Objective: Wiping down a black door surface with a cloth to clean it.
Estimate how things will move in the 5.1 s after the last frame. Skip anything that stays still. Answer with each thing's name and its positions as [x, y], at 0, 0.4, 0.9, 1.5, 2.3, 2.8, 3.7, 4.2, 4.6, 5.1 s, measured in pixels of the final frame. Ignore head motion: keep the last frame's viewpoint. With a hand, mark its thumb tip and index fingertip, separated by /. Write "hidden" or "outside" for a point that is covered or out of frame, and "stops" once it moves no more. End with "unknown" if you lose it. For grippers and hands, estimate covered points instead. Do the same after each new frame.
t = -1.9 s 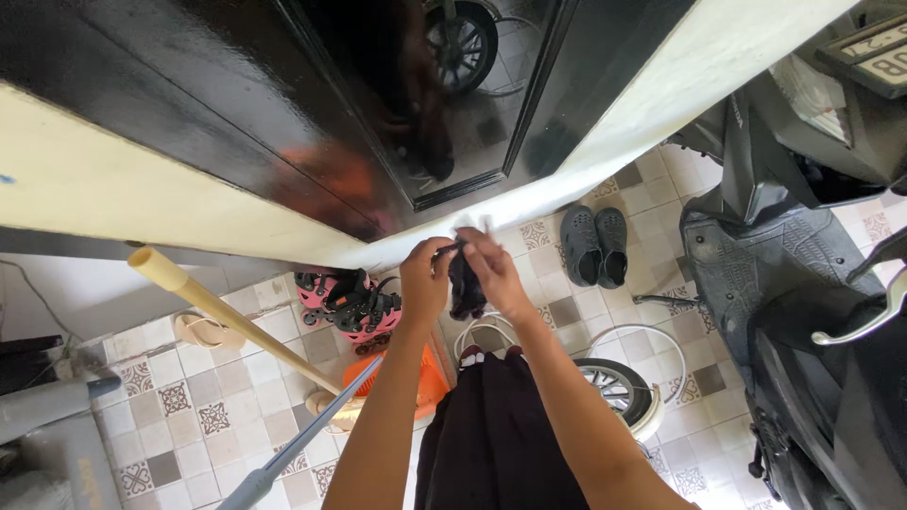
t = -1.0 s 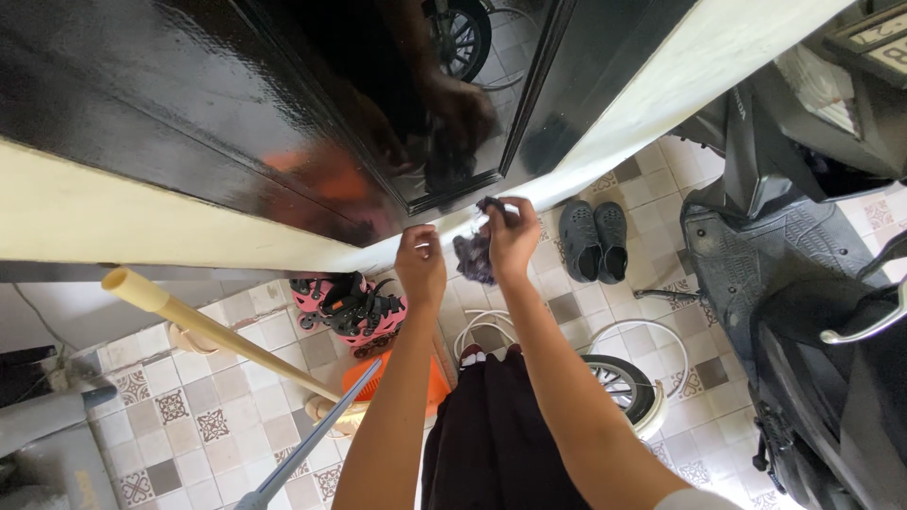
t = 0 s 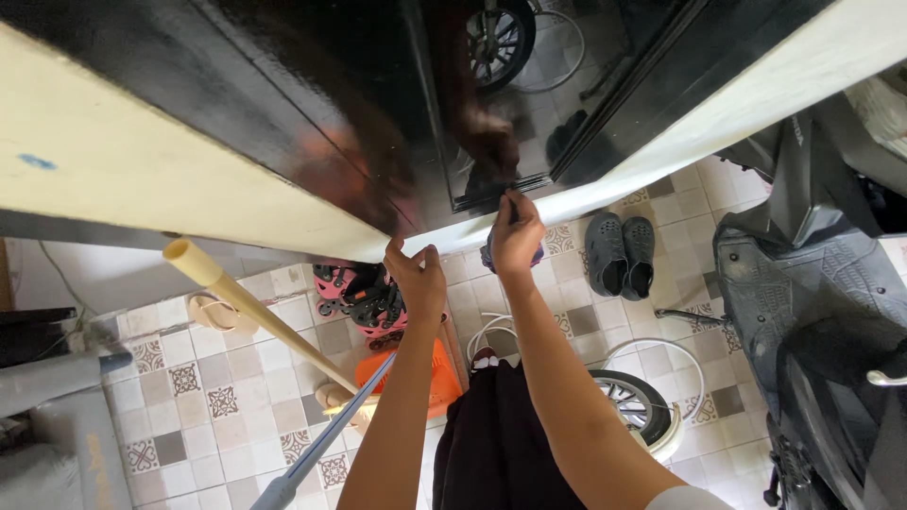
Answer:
dark purple patterned cloth: [490, 252] [481, 255] [462, 262] [511, 247] [508, 249] [461, 213] [460, 228] [565, 227] [495, 240] [507, 238]
left hand: [430, 248]/[398, 235] [428, 256]/[400, 241] [425, 262]/[401, 246] [430, 250]/[400, 228] [427, 254]/[394, 233] [429, 254]/[399, 232] [439, 252]/[408, 232] [468, 247]/[439, 226] [474, 243]/[446, 221] [465, 243]/[438, 222]
right hand: [505, 197]/[509, 192] [506, 197]/[512, 193] [476, 206]/[477, 203] [469, 209]/[469, 208] [457, 215]/[458, 217] [463, 211]/[462, 208] [454, 210]/[455, 210] [518, 188]/[520, 195] [517, 186]/[520, 195] [545, 179]/[545, 185]

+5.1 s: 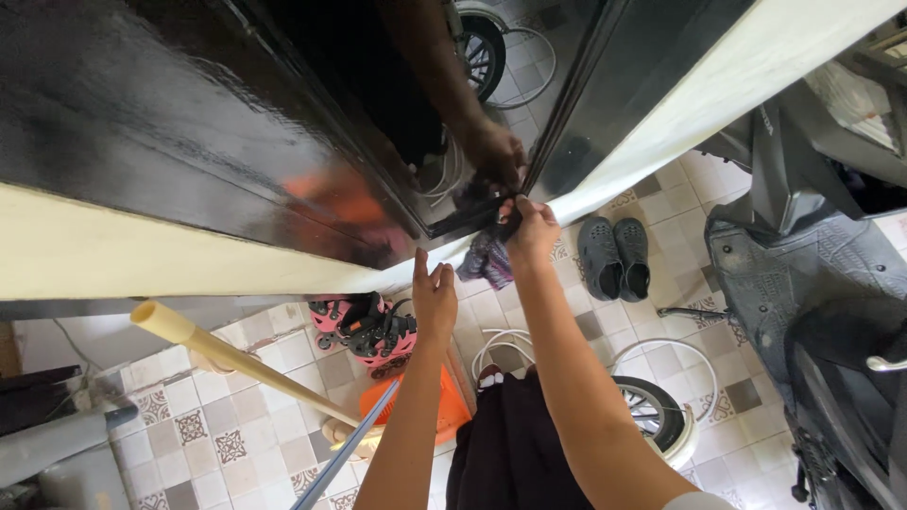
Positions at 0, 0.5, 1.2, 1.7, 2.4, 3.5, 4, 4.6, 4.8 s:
dark purple patterned cloth: [488, 256] [484, 258] [494, 253] [473, 275] [463, 455] outside [393, 456] [526, 353] [543, 351]
broom with yellow handle: [252, 368] [252, 368] [252, 368] [252, 368] [252, 368] [311, 415] [369, 318] [512, 282] [529, 295]
orange dustpan with long grey handle: [380, 402] [380, 402] [380, 402] [380, 402] [380, 402] [412, 429] [470, 380] [554, 293] [551, 276]
left hand: [445, 266]/[417, 248] [453, 267]/[425, 248] [447, 275]/[422, 255] [493, 289]/[477, 266] [442, 420]/[437, 406] [361, 483]/[327, 442] [419, 408]/[405, 392] [555, 310]/[525, 308] [566, 306]/[546, 298]
right hand: [518, 196]/[518, 201] [511, 200]/[508, 200] [527, 195]/[528, 202] [490, 230]/[491, 228] [356, 508]/[299, 446] outside/[281, 483] [415, 397]/[394, 380] [569, 272]/[568, 261] [581, 248]/[582, 240]

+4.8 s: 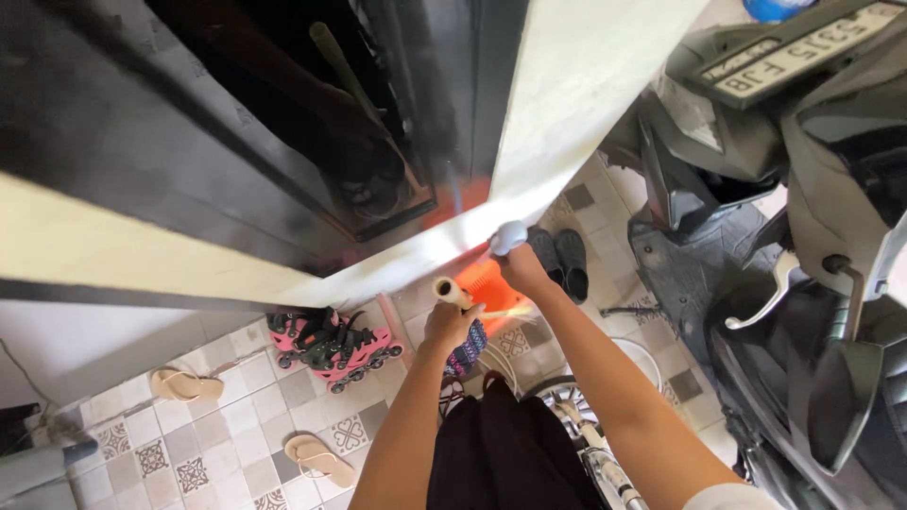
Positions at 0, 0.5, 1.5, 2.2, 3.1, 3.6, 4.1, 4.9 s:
dark purple patterned cloth: [468, 347] [463, 318] [507, 306] [458, 289] [434, 297] [430, 288] [403, 292] [404, 282]
broom with yellow handle: [462, 302] [468, 268] [524, 243] [511, 277] stops
orange dustpan with long grey handle: [493, 286] [493, 283] [489, 265] [494, 299] stops
left hand: [483, 306]/[470, 301] [480, 280]/[468, 283] [511, 266]/[505, 255] [449, 277]/[448, 255] [424, 285]/[416, 236] [392, 304]/[406, 267] [366, 304]/[376, 231] [312, 284]/[325, 236]
right hand: [493, 254]/[494, 246] [482, 233]/[488, 230] [508, 265]/[502, 253] [480, 255]/[464, 273] [477, 250]/[487, 229] [468, 250]/[467, 259] [434, 316]/[441, 245] [519, 237]/[455, 252]

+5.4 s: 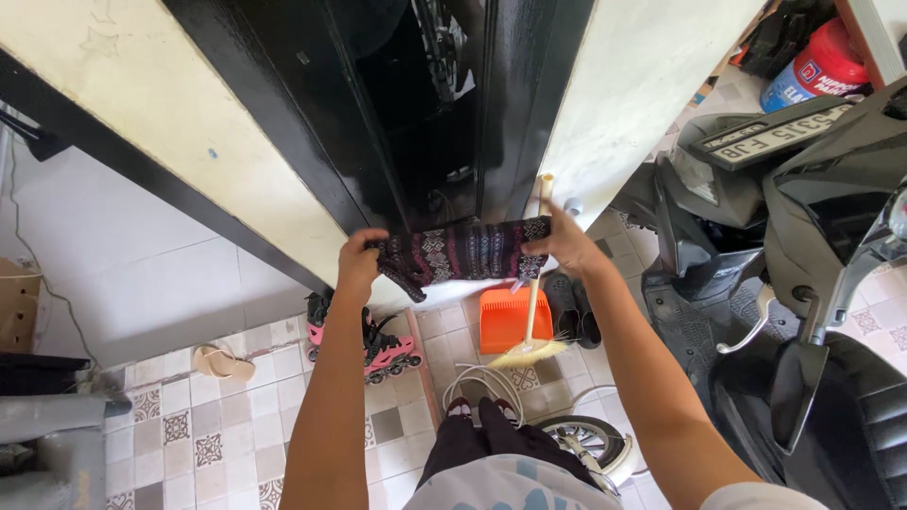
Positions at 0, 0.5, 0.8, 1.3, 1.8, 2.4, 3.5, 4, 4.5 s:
dark purple patterned cloth: [462, 252] [467, 250] [484, 258] [462, 238] [450, 264] [420, 238] outside [340, 158] [283, 78]
left hand: [378, 253]/[373, 228] [399, 260]/[383, 256] [416, 237]/[428, 250] [450, 228]/[453, 210] [422, 240]/[430, 215] [404, 235]/[410, 207] [271, 138]/[269, 129] [257, 180]/[245, 157] [132, 7]/outside
right hand: [527, 247]/[538, 199] [525, 217]/[525, 215] [522, 197]/[526, 201] [486, 214]/[489, 196] [445, 269]/[442, 248] [447, 233]/[446, 240] outside [348, 172]/[303, 158] outside

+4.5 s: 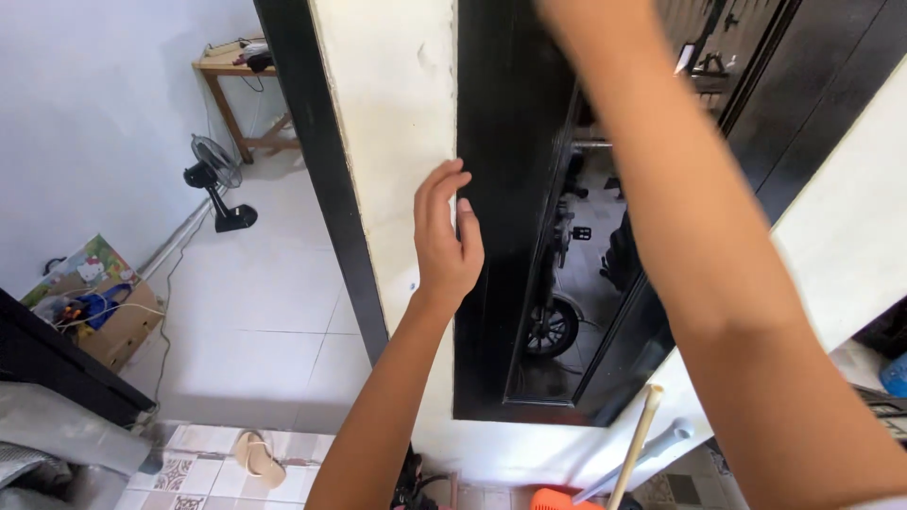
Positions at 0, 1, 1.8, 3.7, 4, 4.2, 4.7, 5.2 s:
dark purple patterned cloth: [495, 251] [483, 54] [490, 405] hidden hidden [725, 215] [599, 402] [477, 430]
left hand: [461, 203]/[465, 178] [450, 210]/[427, 162] [430, 404]/[420, 374] [665, 141]/[689, 69] [628, 179]/[645, 123] [604, 273]/[615, 236] [547, 387]/[555, 358] [493, 397]/[498, 366]
right hand: [502, 37]/outside [514, 66]/[516, 22] [480, 419]/[457, 407] unknown

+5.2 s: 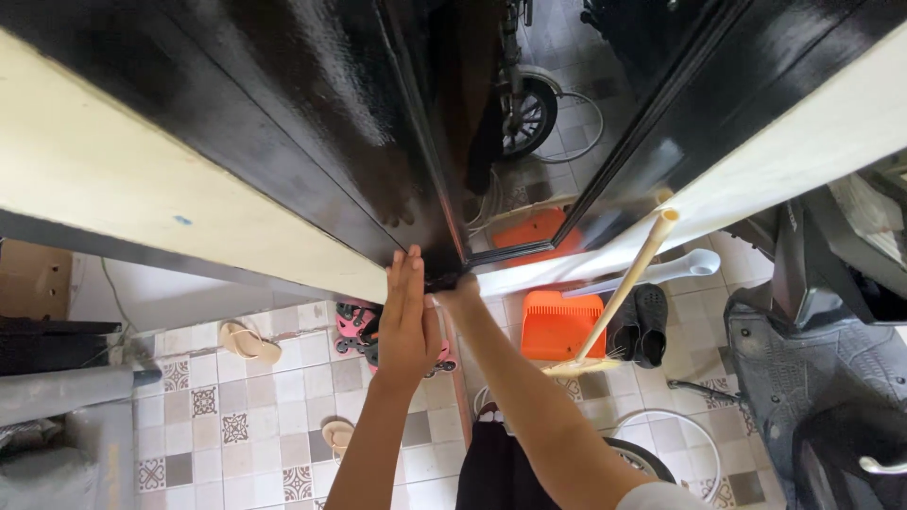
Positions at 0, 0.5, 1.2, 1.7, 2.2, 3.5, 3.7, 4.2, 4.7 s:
dark purple patterned cloth: [444, 280] [512, 248] [521, 222] [516, 206] hidden hidden hidden hidden hidden
left hand: [424, 300]/[417, 261] [407, 311]/[397, 270] [377, 347]/[359, 304] [402, 318]/[376, 264] [414, 209]/[319, 70] unknown
right hand: [472, 256]/[455, 242] [515, 243]/[528, 226] [524, 219]/[556, 206] [510, 221]/[479, 198] unknown

